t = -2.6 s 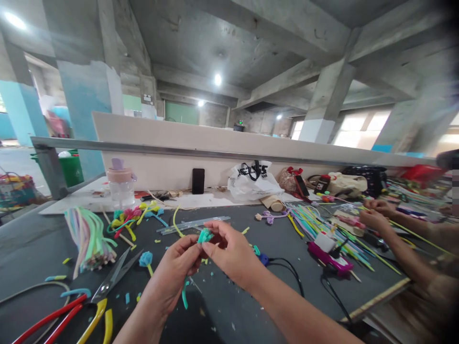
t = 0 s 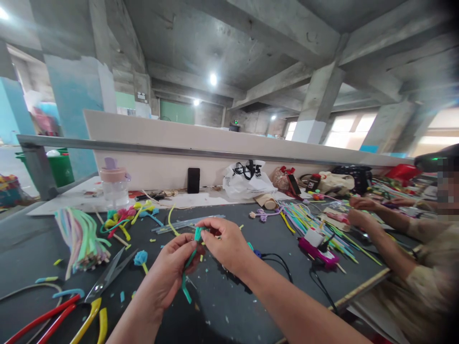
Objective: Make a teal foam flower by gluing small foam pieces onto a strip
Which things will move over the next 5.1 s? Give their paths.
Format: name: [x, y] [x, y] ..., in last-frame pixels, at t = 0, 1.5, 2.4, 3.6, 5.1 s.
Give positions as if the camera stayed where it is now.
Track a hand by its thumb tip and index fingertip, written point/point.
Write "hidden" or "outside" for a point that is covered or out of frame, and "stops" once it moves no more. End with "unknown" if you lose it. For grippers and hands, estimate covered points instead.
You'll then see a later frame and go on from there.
teal foam flower with stem: [198, 235] [190, 224] [191, 236] [191, 233] [196, 234]
left hand: [201, 240]/[202, 241] [187, 228]/[184, 220] [192, 232]/[191, 234] [192, 234]/[193, 228] [201, 238]/[194, 229]
right hand: [205, 233]/[196, 227] [187, 231]/[191, 225] [194, 234]/[194, 251] [198, 236]/[195, 251] [191, 243]/[201, 234]

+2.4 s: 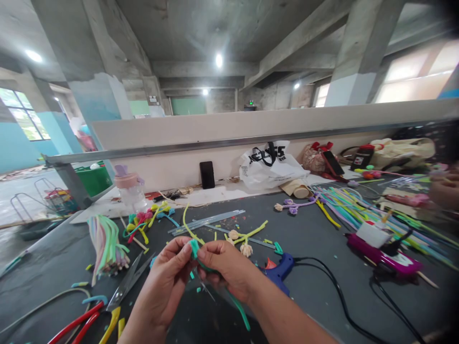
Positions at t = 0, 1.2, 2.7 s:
left hand: [195, 244]/[195, 246] [194, 248]/[198, 238] [205, 253]/[199, 238]
right hand: [197, 248]/[201, 265] [200, 251]/[200, 268] [196, 257]/[208, 244]

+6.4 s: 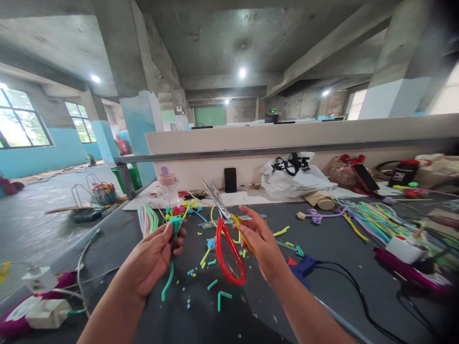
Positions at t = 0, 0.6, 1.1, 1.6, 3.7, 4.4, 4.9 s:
teal foam flower with stem: [176, 226] [188, 230] [186, 236] [188, 237] [194, 265] [189, 289] [189, 286]
scissors with red and yellow handles: [225, 221] [230, 213] [220, 248] [219, 253] hidden [223, 280] [225, 282]
left hand: [175, 227]/[183, 226] [189, 231]/[193, 231] [187, 234]/[190, 232] [189, 239]/[191, 236] [192, 259]/[194, 273] [195, 279]/[197, 294] [189, 275]/[195, 298]
right hand: [240, 225]/[240, 211] [242, 250]/[227, 227] [222, 275]/[214, 252] [223, 272]/[213, 254] unknown

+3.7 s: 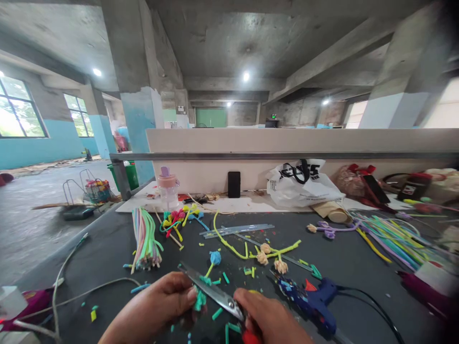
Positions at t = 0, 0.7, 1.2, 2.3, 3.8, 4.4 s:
teal foam flower with stem: [200, 298] [195, 339] [196, 336] [246, 238] [240, 241] [241, 240]
scissors with red and yellow handles: hidden [243, 328] [243, 328] [239, 285] stops
left hand: [199, 291]/[199, 307] [204, 326]/outside [197, 322]/outside [255, 247]/[243, 240] [231, 251]/[238, 246] [232, 247]/[234, 242]

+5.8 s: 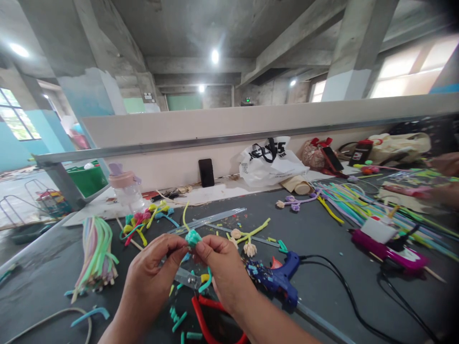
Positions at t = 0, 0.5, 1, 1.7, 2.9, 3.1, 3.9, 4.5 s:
teal foam flower with stem: [193, 238] [193, 242] [194, 242] [195, 241] [197, 240] [195, 245] [192, 250] [199, 244]
left hand: [185, 249]/[187, 253] [183, 252]/[189, 255] [184, 252]/[189, 256] [186, 249]/[189, 256] [184, 256]/[189, 252] [185, 253]/[187, 255] [183, 256]/[187, 268] [178, 254]/[185, 247]
right hand: [194, 244]/[196, 257] [194, 246]/[195, 257] [194, 246]/[196, 259] [196, 245]/[196, 257] [202, 244]/[200, 258] [199, 251]/[198, 261] [200, 255]/[199, 265] [205, 252]/[205, 264]

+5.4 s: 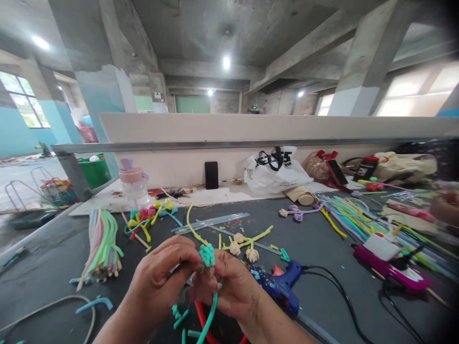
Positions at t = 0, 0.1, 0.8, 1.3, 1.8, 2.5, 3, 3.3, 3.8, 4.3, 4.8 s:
teal foam flower with stem: [207, 255] [206, 256] [219, 249] [202, 244] [203, 238] [208, 241] [208, 242] [209, 241] [206, 241] [205, 244] [201, 239]
left hand: [194, 260]/[200, 268] [192, 262]/[200, 269] [199, 262]/[201, 238] [208, 257]/[211, 238] [204, 248]/[208, 239] [210, 246]/[210, 260] [210, 244]/[210, 262] [209, 243]/[207, 263] [208, 244]/[208, 260] [207, 249]/[206, 260] [201, 239]/[201, 258]
right hand: [216, 263]/[211, 276] [217, 263]/[212, 276] [226, 259]/[220, 271] [211, 250]/[203, 260] [223, 247]/[216, 237] [219, 247]/[212, 249] [219, 243]/[216, 247] [217, 246]/[214, 252] [213, 245]/[212, 248] [211, 248]/[211, 250] [221, 240]/[217, 240]

